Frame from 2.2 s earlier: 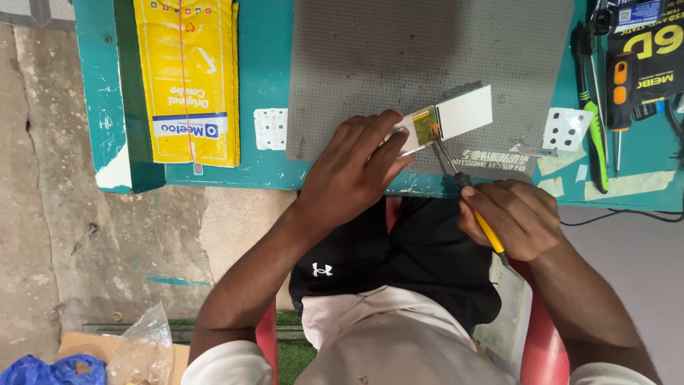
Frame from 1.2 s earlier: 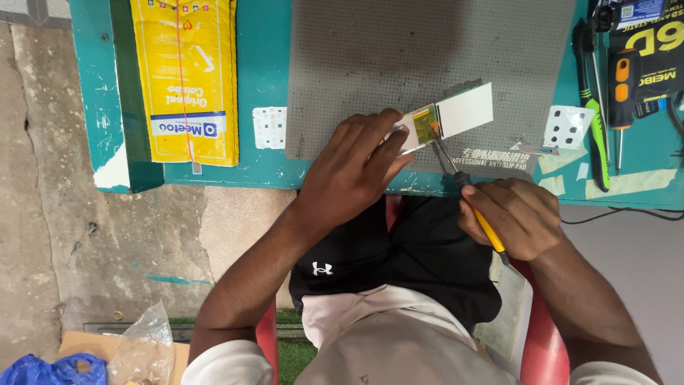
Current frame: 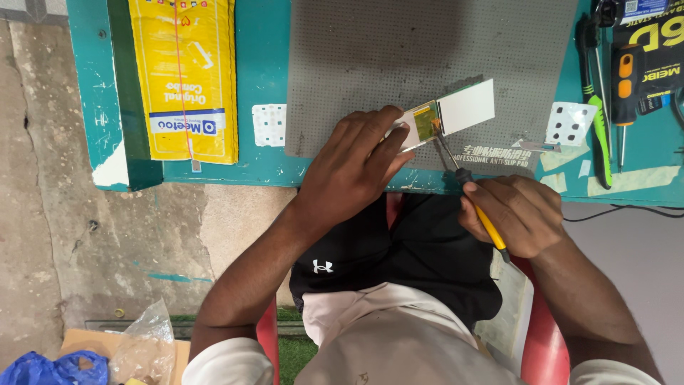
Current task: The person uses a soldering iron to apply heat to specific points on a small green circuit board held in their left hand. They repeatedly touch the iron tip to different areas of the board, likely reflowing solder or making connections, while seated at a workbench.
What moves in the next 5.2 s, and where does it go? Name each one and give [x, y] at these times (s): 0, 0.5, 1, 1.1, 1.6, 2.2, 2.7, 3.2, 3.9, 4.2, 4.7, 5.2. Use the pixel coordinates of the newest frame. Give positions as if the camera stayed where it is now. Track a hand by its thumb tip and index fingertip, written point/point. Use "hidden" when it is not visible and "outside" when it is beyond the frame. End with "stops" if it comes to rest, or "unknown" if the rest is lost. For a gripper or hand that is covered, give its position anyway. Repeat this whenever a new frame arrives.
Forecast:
yellow-handled soldering iron: [471, 195] [472, 195] [471, 194] [471, 195] [471, 195] [473, 195] [472, 196] [473, 196] [554, 138] [528, 134] [490, 181] [486, 182]
left hand: [413, 163]/[402, 131] [414, 162]/[402, 130] [413, 162]/[401, 130] [413, 162]/[401, 130] [413, 163]/[402, 129] [414, 161]/[403, 129] [414, 161]/[403, 129] [414, 161]/[402, 129] [413, 160]/[400, 128] [412, 161]/[402, 126] [408, 157]/[401, 108] [411, 156]/[401, 117]
right hand: [463, 185]/[469, 181] [461, 185]/[467, 181] [462, 185]/[468, 181] [461, 184]/[466, 180] [464, 185]/[470, 182] [468, 188]/[473, 184] [465, 185]/[470, 181] [468, 190]/[473, 186] [506, 143]/[511, 141] [476, 149]/[494, 148] [442, 206]/[456, 205] [435, 217]/[459, 202]

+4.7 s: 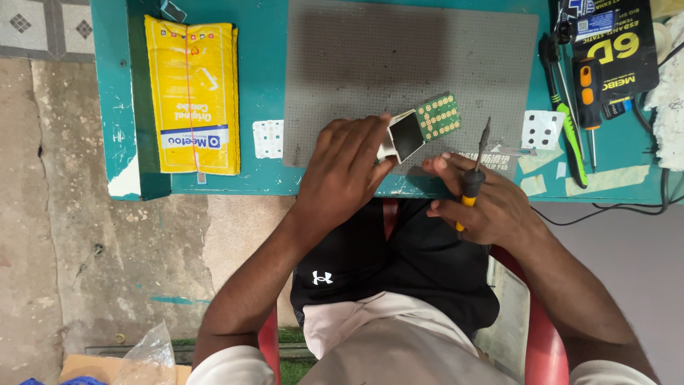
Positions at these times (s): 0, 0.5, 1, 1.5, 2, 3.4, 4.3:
yellow-handled soldering iron: [471, 185] [467, 185] [493, 197] [487, 194] [473, 190] [458, 187] [461, 192]
left hand: [394, 164]/[383, 120] [397, 163]/[384, 128] [395, 164]/[381, 132] [393, 165]/[383, 131] [390, 161]/[378, 130] [387, 161]/[380, 133] [385, 158]/[375, 124]
right hand: [431, 211]/[442, 209] [424, 220]/[444, 204] [447, 242]/[459, 207] [444, 257]/[452, 199] [442, 242]/[454, 191] [442, 223]/[454, 184] [441, 226]/[454, 188]

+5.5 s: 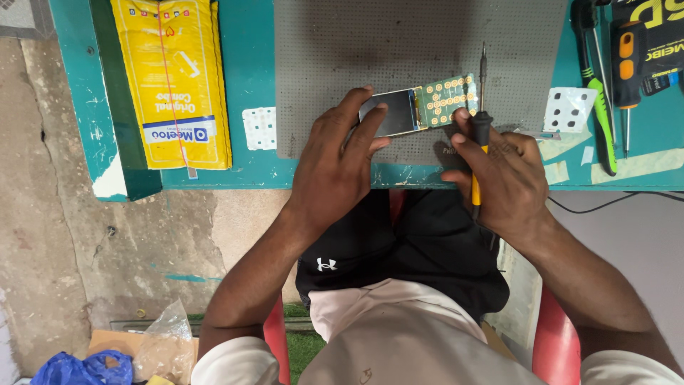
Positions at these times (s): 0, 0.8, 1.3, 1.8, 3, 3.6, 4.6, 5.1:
yellow-handled soldering iron: [480, 134] [480, 132] [477, 132] [474, 133] [500, 153] [491, 164] [465, 196] [461, 190]
left hand: [385, 140]/[380, 108] [386, 142]/[379, 113] [385, 139]/[375, 110] [394, 145]/[388, 111] [434, 129]/[423, 64] [399, 150]/[384, 101] [396, 158]/[401, 122] [398, 158]/[406, 120]
right hand: [441, 170]/[459, 138] [441, 168]/[461, 135] [439, 171]/[460, 136] [435, 176]/[455, 138] [456, 182]/[477, 151] [457, 195]/[479, 166] [461, 194]/[459, 190] [455, 187]/[454, 182]

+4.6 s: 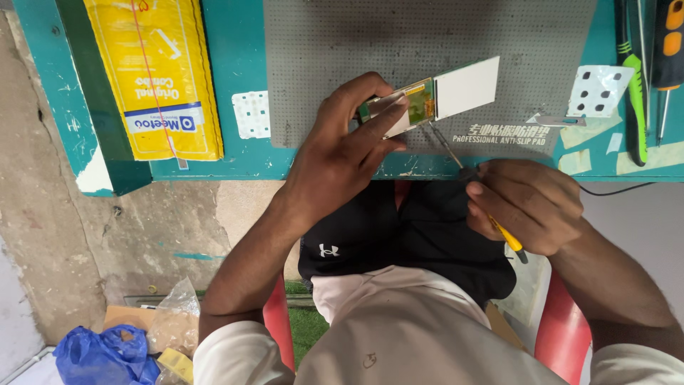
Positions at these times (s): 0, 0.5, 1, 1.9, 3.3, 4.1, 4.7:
right hand: [473, 188]/[471, 184] [466, 179]/[466, 175] stops

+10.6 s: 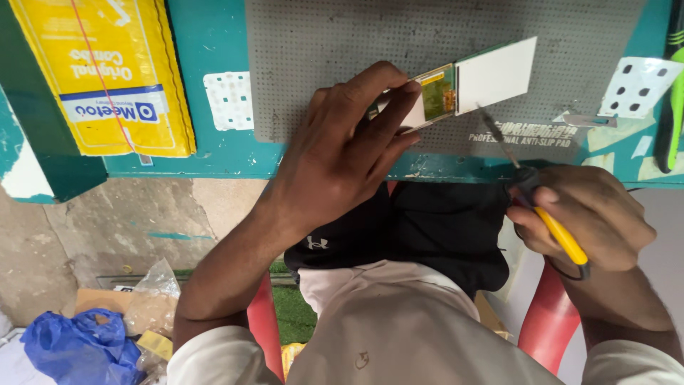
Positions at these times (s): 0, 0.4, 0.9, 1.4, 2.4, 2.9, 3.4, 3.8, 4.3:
yellow-handled soldering iron: [531, 192] [512, 190] [502, 187] [496, 184] stops
left hand: [414, 144]/[410, 96] [417, 145]/[415, 102] [406, 140]/[409, 103] [407, 138]/[410, 106] stops
right hand: [508, 207]/[540, 190] [511, 198]/[526, 182] [498, 192]/[509, 177] [488, 188]/[499, 173] stops

